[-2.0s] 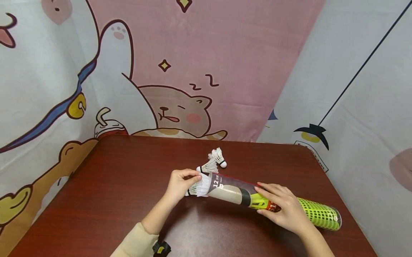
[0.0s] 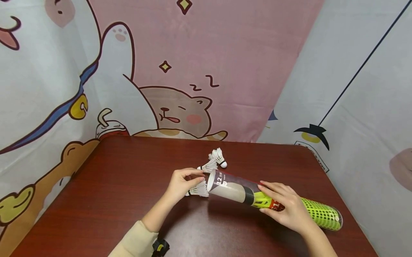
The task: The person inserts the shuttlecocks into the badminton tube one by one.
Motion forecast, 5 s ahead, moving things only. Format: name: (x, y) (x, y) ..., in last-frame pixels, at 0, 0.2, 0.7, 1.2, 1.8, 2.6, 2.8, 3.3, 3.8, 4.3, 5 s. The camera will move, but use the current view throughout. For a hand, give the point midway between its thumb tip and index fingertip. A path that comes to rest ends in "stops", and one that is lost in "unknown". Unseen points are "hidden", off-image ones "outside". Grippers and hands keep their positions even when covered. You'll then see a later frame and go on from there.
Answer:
badminton tube: (274, 201) (277, 201) (289, 205) (293, 207) stops
white feather shuttlecock: (198, 189) (198, 189) (198, 189) (198, 189) (197, 189) (197, 187) (198, 183) (205, 171) (215, 168) (225, 173) (228, 176)
left hand: (208, 177) (206, 177) (204, 178) (207, 182) (204, 181) (197, 181) (197, 178) (199, 171) (209, 170) (221, 178) (231, 186)
right hand: (265, 199) (268, 199) (278, 202) stops

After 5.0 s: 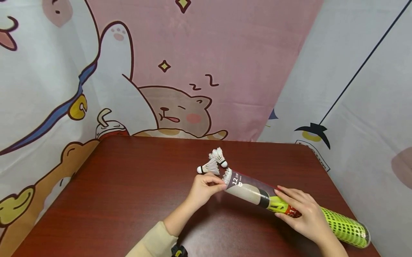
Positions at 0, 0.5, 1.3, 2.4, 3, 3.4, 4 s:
left hand: (231, 186) (231, 187) (229, 185) (212, 153) (215, 154) (216, 158) (212, 154)

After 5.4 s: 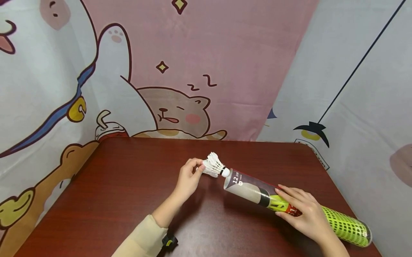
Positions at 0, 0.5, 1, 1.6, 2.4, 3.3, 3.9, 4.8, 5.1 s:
white feather shuttlecock: (216, 166) (222, 175) (227, 178) (226, 179) hidden hidden hidden hidden hidden
left hand: (209, 167) (218, 180) (228, 186) (229, 190) (229, 189) (217, 163) (219, 163) (219, 164) (216, 162)

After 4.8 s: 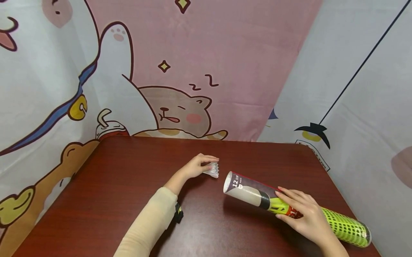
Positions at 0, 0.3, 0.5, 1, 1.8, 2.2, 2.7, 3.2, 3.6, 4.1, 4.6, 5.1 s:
white feather shuttlecock: (211, 170) (208, 169) (205, 170) (199, 173) (201, 160) (209, 162) (218, 170) (223, 174) (223, 176) (227, 177) (228, 179) (230, 179)
left hand: (220, 164) (217, 162) (214, 163) (206, 165) (204, 158) (210, 162) (217, 171) (223, 176) (222, 178) (227, 181) (231, 184) (234, 188)

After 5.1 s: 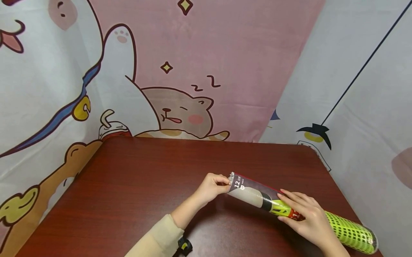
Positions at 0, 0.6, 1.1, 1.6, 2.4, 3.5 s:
badminton tube: (297, 212) (297, 212) (298, 210) (299, 205) (301, 196) (301, 195)
left hand: (236, 188) (238, 191) (236, 187) (224, 181) (204, 173) (194, 175)
right hand: (283, 208) (283, 210) (283, 208) (286, 201) (284, 185) (283, 183)

